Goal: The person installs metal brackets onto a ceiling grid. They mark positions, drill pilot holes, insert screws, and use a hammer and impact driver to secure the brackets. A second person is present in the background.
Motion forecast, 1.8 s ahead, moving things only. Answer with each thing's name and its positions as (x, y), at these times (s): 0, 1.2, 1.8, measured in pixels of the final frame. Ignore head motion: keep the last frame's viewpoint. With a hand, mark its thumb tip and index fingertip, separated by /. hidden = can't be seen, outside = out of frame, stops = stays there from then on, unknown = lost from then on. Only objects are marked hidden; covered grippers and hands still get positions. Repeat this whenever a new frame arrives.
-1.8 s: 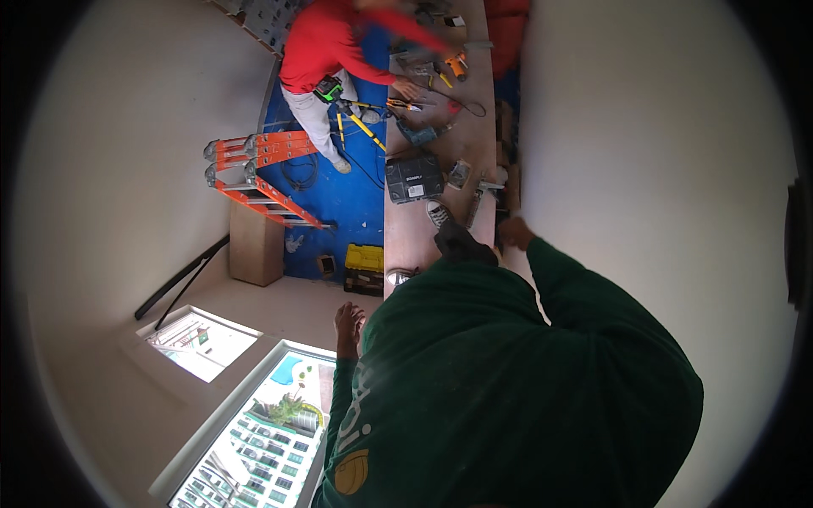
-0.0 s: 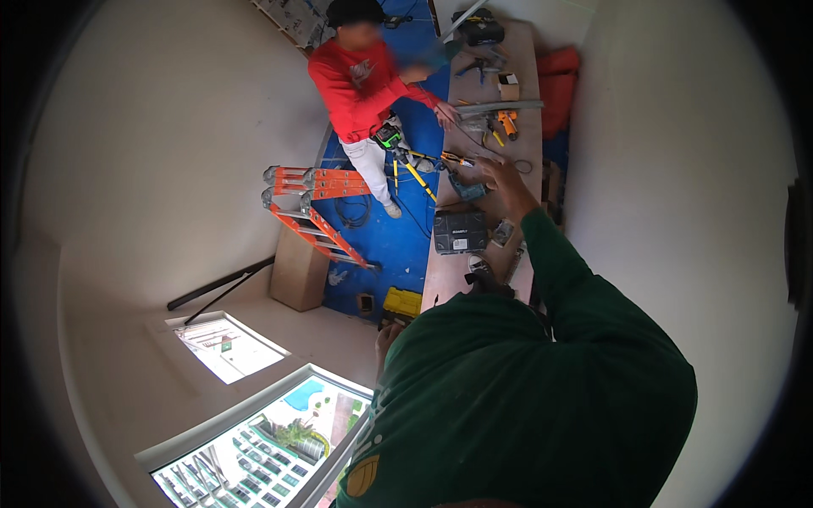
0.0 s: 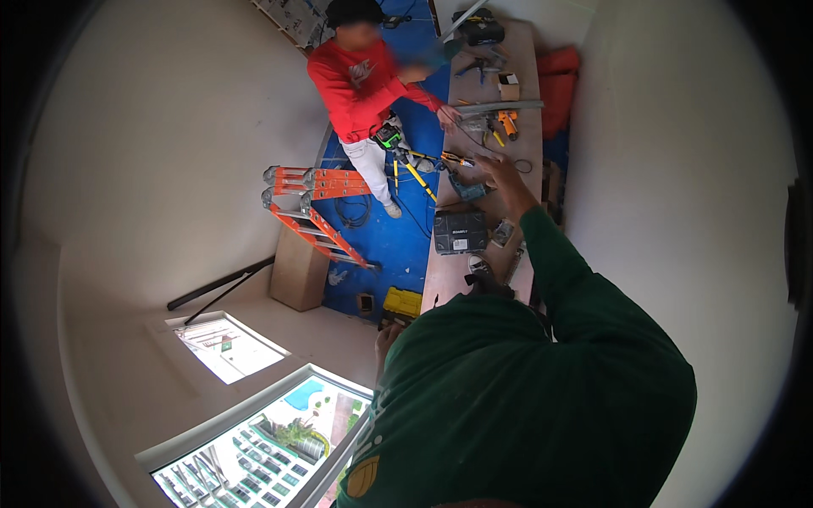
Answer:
teal corded power drill: (436, 58) (396, 114) (394, 299)
left hand: (394, 325)/(396, 328) (351, 299)/(354, 292) (302, 252)/(333, 265)
right hand: (477, 159)/(484, 156) (387, 115)/(389, 95) (407, 330)/(368, 261)

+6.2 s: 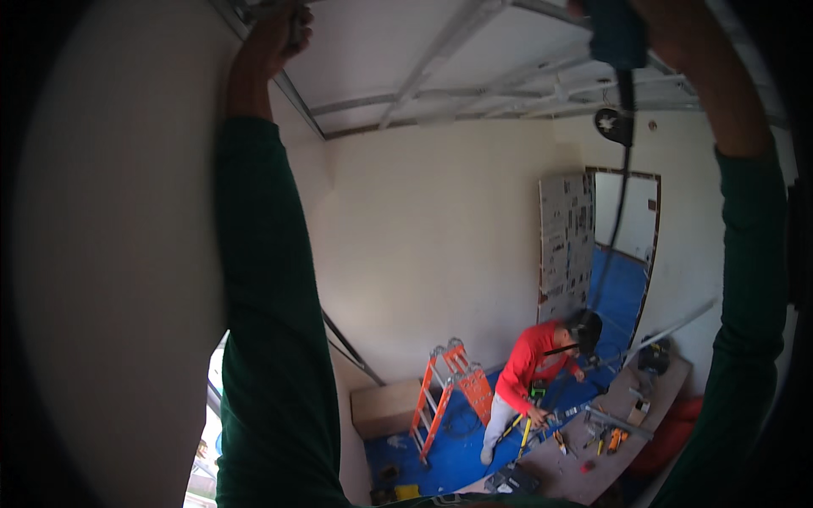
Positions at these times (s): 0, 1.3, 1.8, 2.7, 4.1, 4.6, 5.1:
teal corded power drill: (616, 28) outside outside outside hidden hidden hidden
left hand: outside/(304, 6) outside/(328, 3) (306, 6)/(322, 9) outside outside outside outside

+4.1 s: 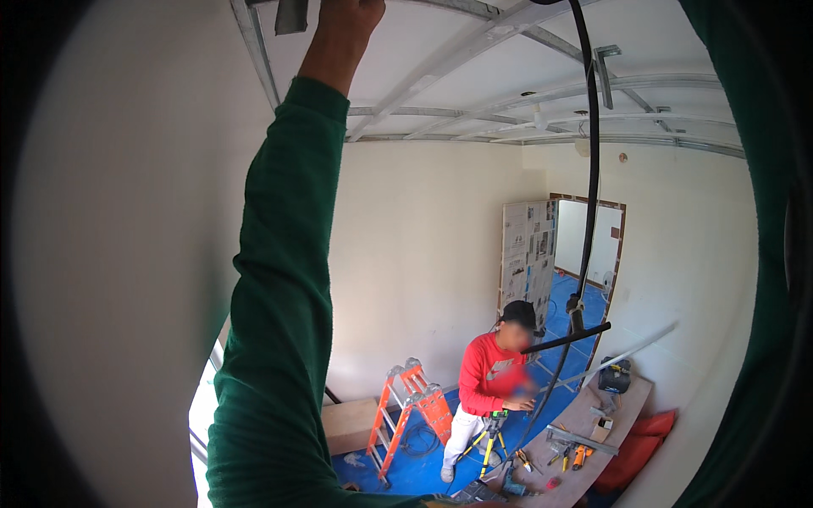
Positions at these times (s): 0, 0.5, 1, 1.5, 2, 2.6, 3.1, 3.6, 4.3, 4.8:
teal corded power drill: hidden hidden hidden hidden hidden hidden hidden outside (677, 226) (719, 382)
left hand: outside outside outside outside outside outside outside outside outside (349, 295)/(382, 259)
right hand: outside outside outside outside outside outside outside outside outside (735, 341)/(728, 316)

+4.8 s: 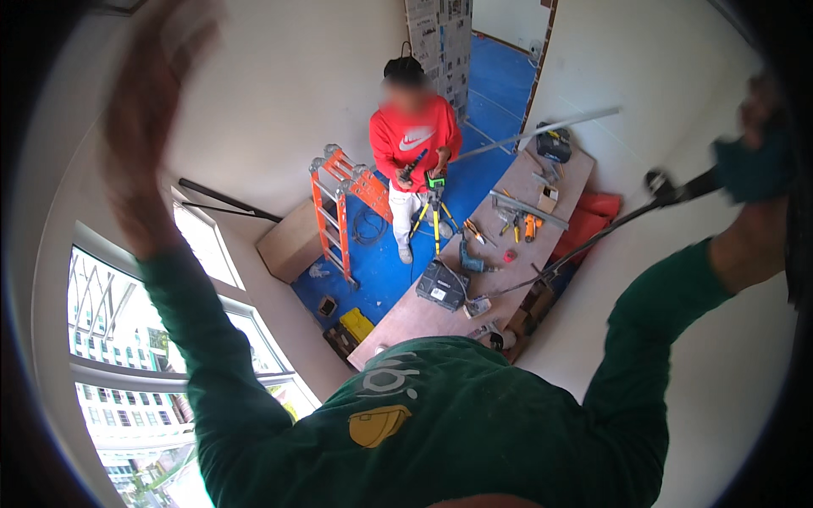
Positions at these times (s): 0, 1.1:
teal corded power drill: (758, 165) (511, 172)
left hand: (136, 68)/(186, 7) (385, 235)/(355, 221)

